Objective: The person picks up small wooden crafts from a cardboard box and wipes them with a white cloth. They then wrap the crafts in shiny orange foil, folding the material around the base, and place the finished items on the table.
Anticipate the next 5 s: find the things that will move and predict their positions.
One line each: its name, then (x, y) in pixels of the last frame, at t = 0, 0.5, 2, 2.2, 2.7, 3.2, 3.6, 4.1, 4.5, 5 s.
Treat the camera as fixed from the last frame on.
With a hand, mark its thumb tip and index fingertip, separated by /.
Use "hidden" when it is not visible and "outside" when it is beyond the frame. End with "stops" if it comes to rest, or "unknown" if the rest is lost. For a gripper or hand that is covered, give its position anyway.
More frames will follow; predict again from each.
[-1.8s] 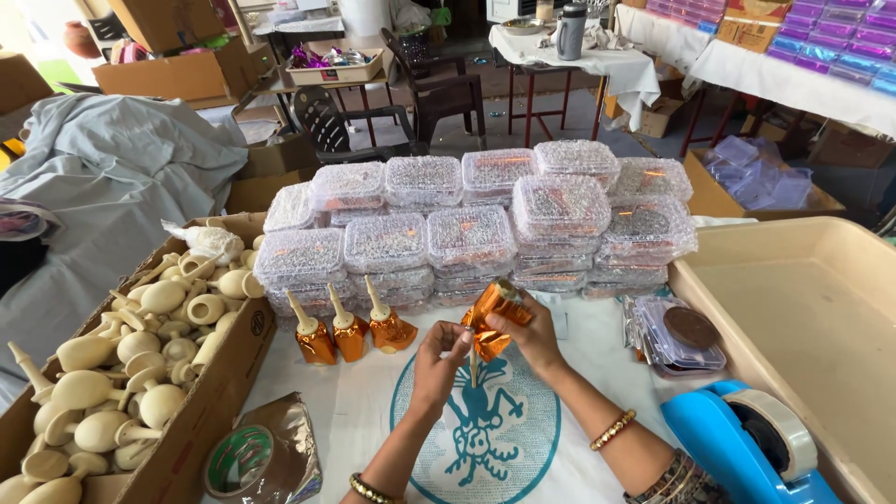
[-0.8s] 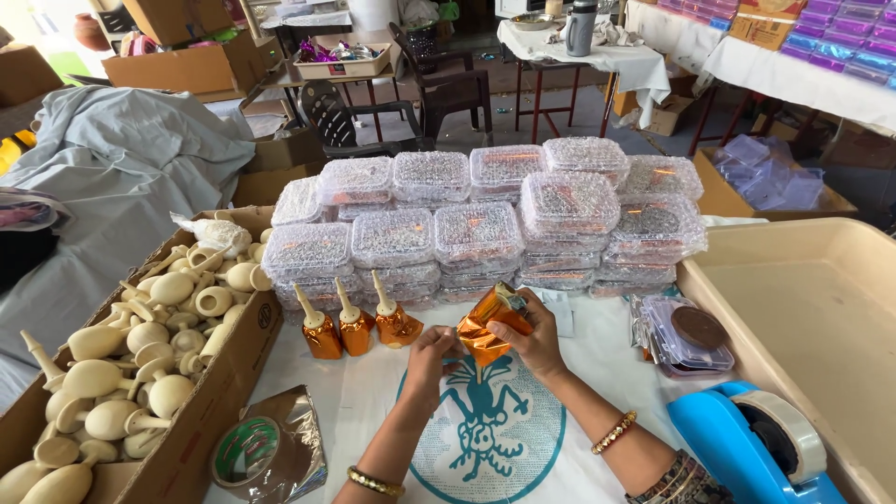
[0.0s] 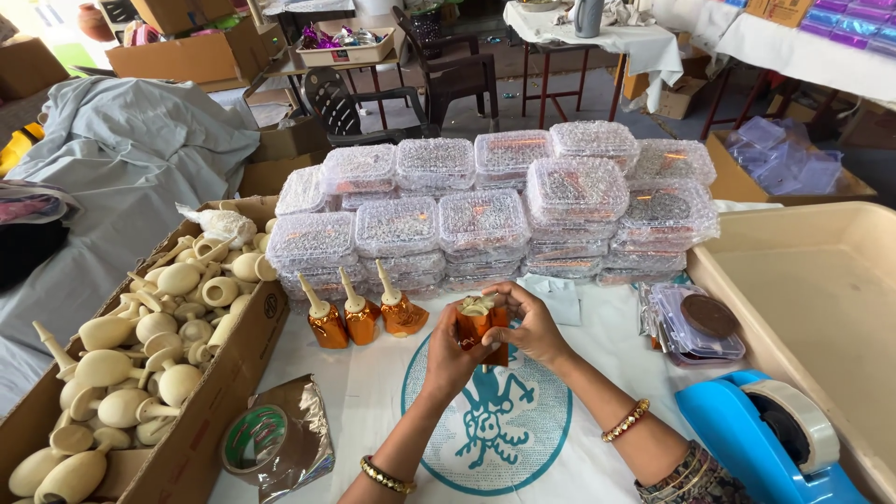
wooden craft in orange foil: (480, 325) (455, 317) (466, 318) (472, 318) (464, 320) (469, 330) (459, 327) (446, 325) stops
left hand: (497, 339)/(476, 303) (475, 322)/(457, 303) (479, 325)/(468, 297) (485, 329)/(462, 285) (486, 326)/(473, 299) (485, 334)/(477, 318) (476, 330)/(468, 315) (465, 330)/(457, 314) (468, 328)/(461, 317) (468, 329)/(462, 319)
right hand: (484, 340)/(484, 295) (478, 328)/(482, 306) (472, 331)/(472, 297) (476, 331)/(476, 297) (475, 330)/(477, 309) (493, 335)/(473, 306) (486, 343)/(471, 325) (464, 345)/(460, 329) (471, 335)/(458, 301) (454, 321)/(455, 302)

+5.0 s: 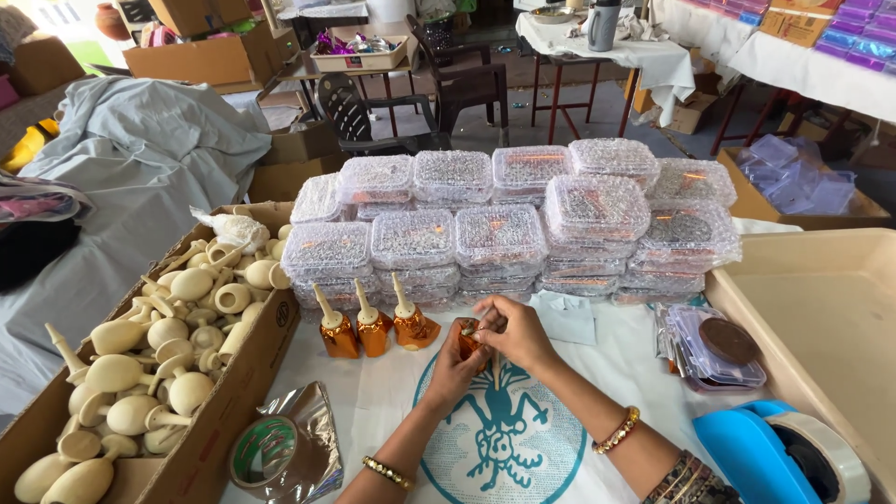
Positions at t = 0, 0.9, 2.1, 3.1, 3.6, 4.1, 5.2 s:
wooden craft in orange foil: (470, 339) (474, 353) (470, 352) (473, 351) (471, 360) (475, 356) (478, 361)
pointed wooden lid: (510, 373) (510, 373) (510, 373) (510, 373) (510, 373) (507, 359) (471, 326)
left hand: (489, 342)/(483, 331) (467, 336)/(481, 326) (450, 334)/(472, 326) (452, 332)/(476, 328) (453, 329)/(475, 333) (470, 336)/(482, 335) (453, 326)/(484, 329)
right hand: (475, 333)/(476, 314) (480, 333)/(476, 319) (497, 345)/(481, 331) (532, 287)/(524, 267) (480, 351)/(473, 345) (510, 344)/(499, 339) (471, 341)/(474, 329)

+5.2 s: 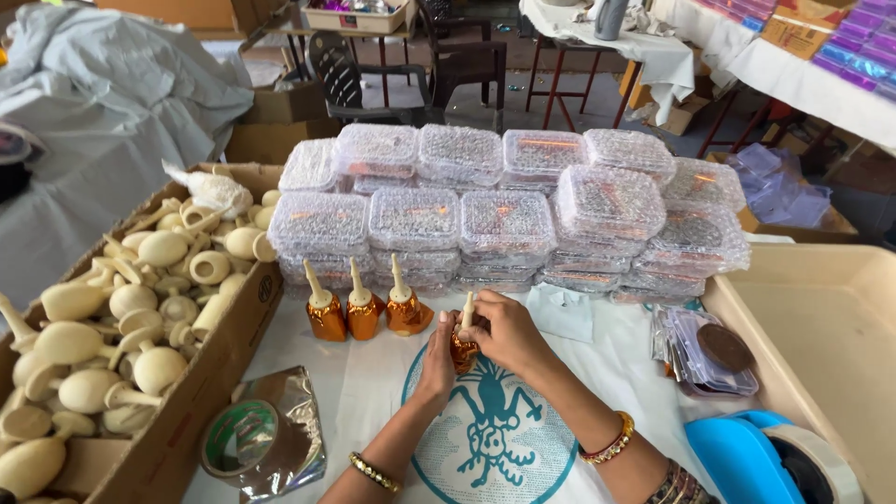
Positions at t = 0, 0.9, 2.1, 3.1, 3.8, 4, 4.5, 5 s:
left hand: (440, 314)/(471, 318) (484, 362)/(479, 307) (471, 343)/(462, 295) (476, 369)/(475, 323) (459, 371)/(461, 314) (456, 366)/(463, 314) (452, 366)/(458, 313) (441, 373)/(458, 313)
right hand: (459, 332)/(463, 319) (462, 334)/(467, 323) (491, 336)/(482, 309) (471, 355)/(464, 304) (483, 362)/(478, 322) (486, 351)/(480, 319) (483, 355)/(476, 318) (503, 353)/(481, 315)

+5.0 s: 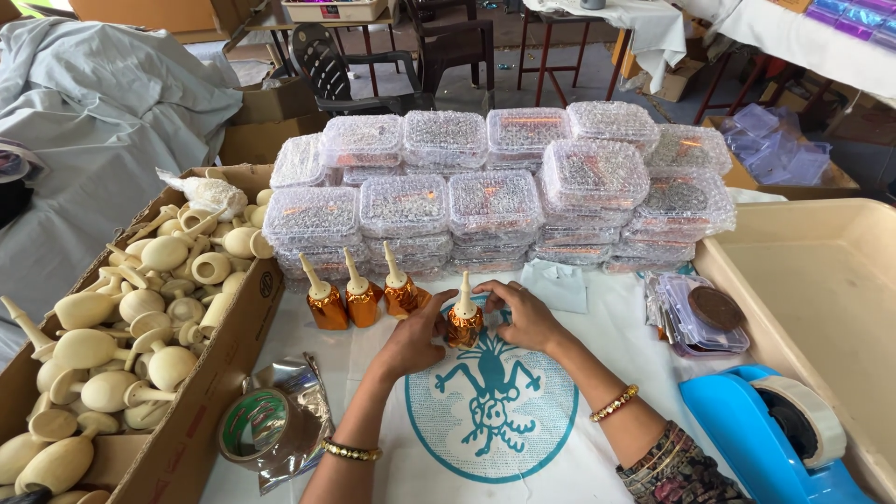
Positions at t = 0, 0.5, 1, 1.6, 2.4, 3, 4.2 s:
wooden craft in orange foil: (463, 326) (466, 323) (469, 319) (451, 293) (437, 284) stops
pointed wooden lid: (465, 298) (467, 299) (467, 292) (459, 262) (434, 255) stops
white wiping cloth: (556, 284) (556, 284) (556, 284) (556, 284) (556, 284) (556, 284) (532, 277)
left hand: (440, 352)/(454, 294) (484, 335)/(464, 281) (491, 333)/(475, 288) (424, 347)/(432, 315) (401, 301)/(405, 288) (397, 297)/(403, 281) (370, 282)/(372, 277)
right hand: (500, 330)/(477, 294) (466, 299)/(456, 275) (462, 303)/(459, 293) (452, 269)/(452, 262) (430, 261)/(430, 250) (430, 262)/(431, 252) (528, 291)/(533, 267)

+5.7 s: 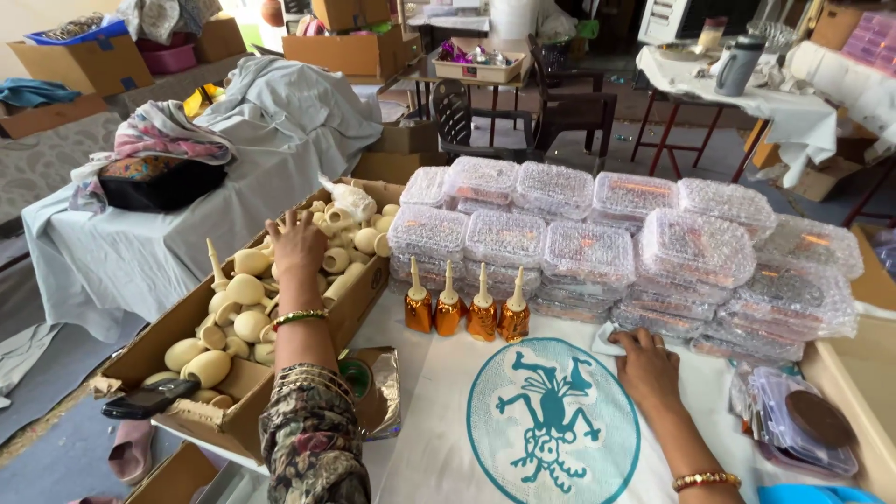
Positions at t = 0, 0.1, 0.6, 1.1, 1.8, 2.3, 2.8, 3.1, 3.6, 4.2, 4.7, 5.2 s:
white wiping cloth: (610, 339) (611, 336) (610, 340) (610, 343) (621, 342) (621, 347) (590, 334) (605, 340) (619, 342) (598, 372) (585, 360) (588, 357)
bare wooden craft pot: hidden hidden hidden hidden (386, 294) (577, 411) (573, 382) (571, 365) (567, 338) (578, 359) (561, 371) (565, 376)
left hand: (316, 238)/(315, 232) (320, 237)/(322, 230) (323, 250)/(328, 244) (337, 261)/(338, 250) (370, 292)/(365, 265) (585, 416)/(585, 405) (549, 354)/(551, 344) (577, 365)/(568, 361) (557, 343)/(577, 349) (569, 367)/(594, 348) (554, 343)/(550, 342) (568, 352)/(558, 348)
right hand: (620, 359)/(612, 341) (620, 356)/(613, 339) (619, 358)/(612, 341) (617, 362)/(609, 344) (616, 358)/(611, 343) (611, 364)/(611, 347) (577, 349)/(578, 320) (586, 335)/(587, 333) (628, 331)/(604, 330) (575, 357)/(566, 370) (574, 372)/(575, 353) (580, 375)/(580, 357)

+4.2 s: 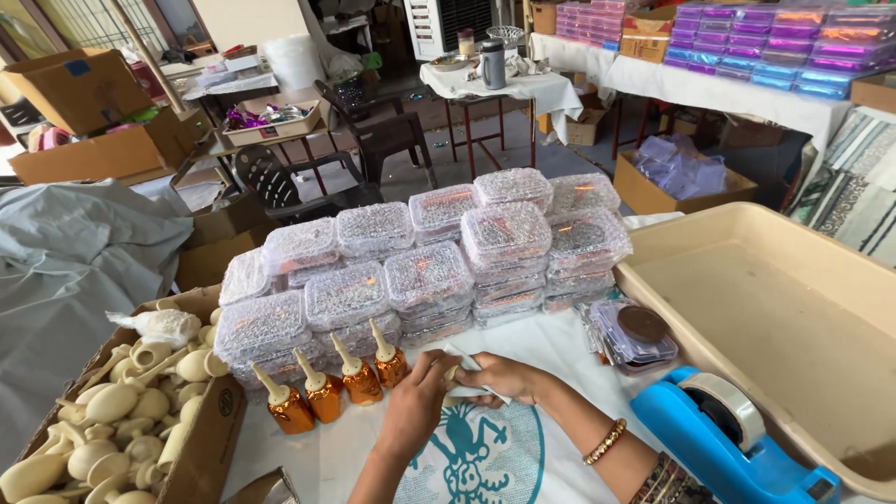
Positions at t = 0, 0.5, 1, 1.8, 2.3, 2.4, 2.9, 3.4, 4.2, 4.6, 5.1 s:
white wiping cloth: (469, 378) (452, 374) (454, 370) (475, 350) (471, 345) (458, 357) (464, 336) (459, 339) (462, 349) (463, 377) (467, 378)
bare wooden craft pot: (454, 372) (447, 388) (452, 391) (456, 383) (460, 378) (448, 374) (451, 355) (460, 369) (446, 365) (446, 365) (457, 366)
left hand: (445, 385)/(456, 359) (432, 366)/(429, 367) (445, 369)/(437, 369) (431, 365)/(436, 358) (469, 397)/(456, 361) (468, 384)/(448, 362) (457, 370)/(442, 340) (466, 374)/(460, 352) (439, 370)/(433, 354) (434, 371)/(435, 354) (452, 376)/(447, 358)
right hand: (453, 370)/(453, 385) (457, 384)/(451, 367) (464, 384)/(458, 367) (477, 357)/(475, 340) (467, 357)/(468, 334) (457, 373)/(454, 342) (469, 351)/(449, 342) (482, 339)/(448, 335) (471, 353)/(446, 334) (478, 348)/(442, 354) (483, 344)/(445, 352)

